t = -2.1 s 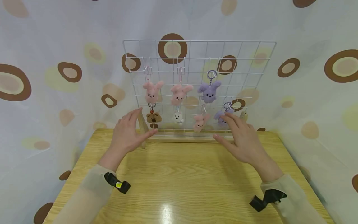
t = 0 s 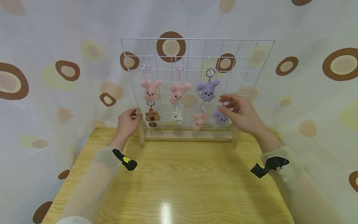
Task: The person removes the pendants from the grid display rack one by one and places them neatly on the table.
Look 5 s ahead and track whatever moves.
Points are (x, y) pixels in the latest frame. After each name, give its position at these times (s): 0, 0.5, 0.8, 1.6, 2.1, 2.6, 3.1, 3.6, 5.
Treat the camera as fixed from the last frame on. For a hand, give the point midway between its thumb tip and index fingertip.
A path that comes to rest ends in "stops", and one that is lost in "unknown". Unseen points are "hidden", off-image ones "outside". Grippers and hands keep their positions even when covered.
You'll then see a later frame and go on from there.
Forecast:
purple plush bunny keychain: (208, 91) (208, 91) (208, 91) (208, 91) (205, 91) (205, 91) (206, 91) (209, 92) (213, 107)
right hand: (221, 103) (223, 100) (223, 96) (218, 80) (214, 79) (214, 76) (216, 76) (219, 77) (222, 90)

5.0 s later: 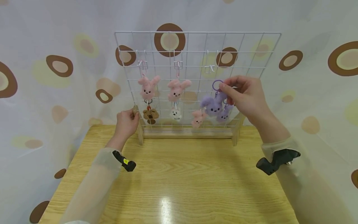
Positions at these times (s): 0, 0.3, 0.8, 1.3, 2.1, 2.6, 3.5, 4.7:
purple plush bunny keychain: (213, 106) (214, 111) (217, 118) (219, 129) (222, 142) (223, 147) (224, 156) (226, 171)
right hand: (223, 88) (223, 95) (226, 104) (231, 115) (233, 129) (233, 134) (233, 144) (234, 160)

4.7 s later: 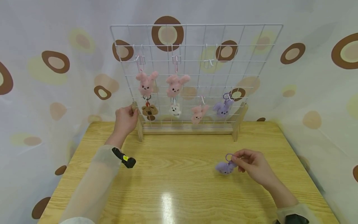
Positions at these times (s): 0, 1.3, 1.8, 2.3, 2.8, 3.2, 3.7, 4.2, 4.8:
purple plush bunny keychain: (225, 167) (221, 160) stops
right hand: (234, 157) (226, 145) (223, 142) (222, 141) (224, 138) (223, 136) (222, 131) (220, 126) (218, 116)

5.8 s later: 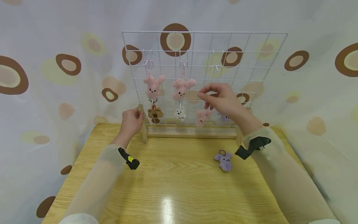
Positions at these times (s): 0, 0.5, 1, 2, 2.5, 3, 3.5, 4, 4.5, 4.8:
pink plush bunny keychain: (182, 89) (182, 89) (182, 89) (181, 89) (183, 89) (185, 90) (185, 92) (191, 104) (195, 110) (200, 115)
right hand: (202, 96) (196, 87) (192, 81) (186, 74) (188, 70) (188, 68) (189, 70) (193, 80) (199, 88) (205, 95)

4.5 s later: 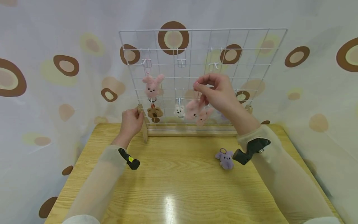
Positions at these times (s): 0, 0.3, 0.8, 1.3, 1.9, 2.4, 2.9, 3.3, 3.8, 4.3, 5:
pink plush bunny keychain: (194, 109) (199, 114) (206, 125) (212, 136) (215, 144) (214, 151) (214, 160) (214, 163) (214, 162) (211, 160) (210, 158)
right hand: (198, 87) (204, 93) (212, 106) (216, 120) (219, 129) (217, 137) (217, 146) (218, 152) (215, 148) (214, 141) (212, 139)

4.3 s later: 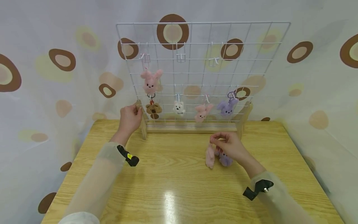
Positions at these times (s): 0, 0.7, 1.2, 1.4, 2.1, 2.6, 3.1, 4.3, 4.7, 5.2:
pink plush bunny keychain: (210, 157) (210, 155) (208, 155) (210, 155) (208, 154) (210, 153) (205, 155) (199, 155) stops
right hand: (214, 138) (212, 136) (210, 135) (213, 135) (210, 135) (213, 133) (204, 135) (199, 138) (201, 137) (206, 131)

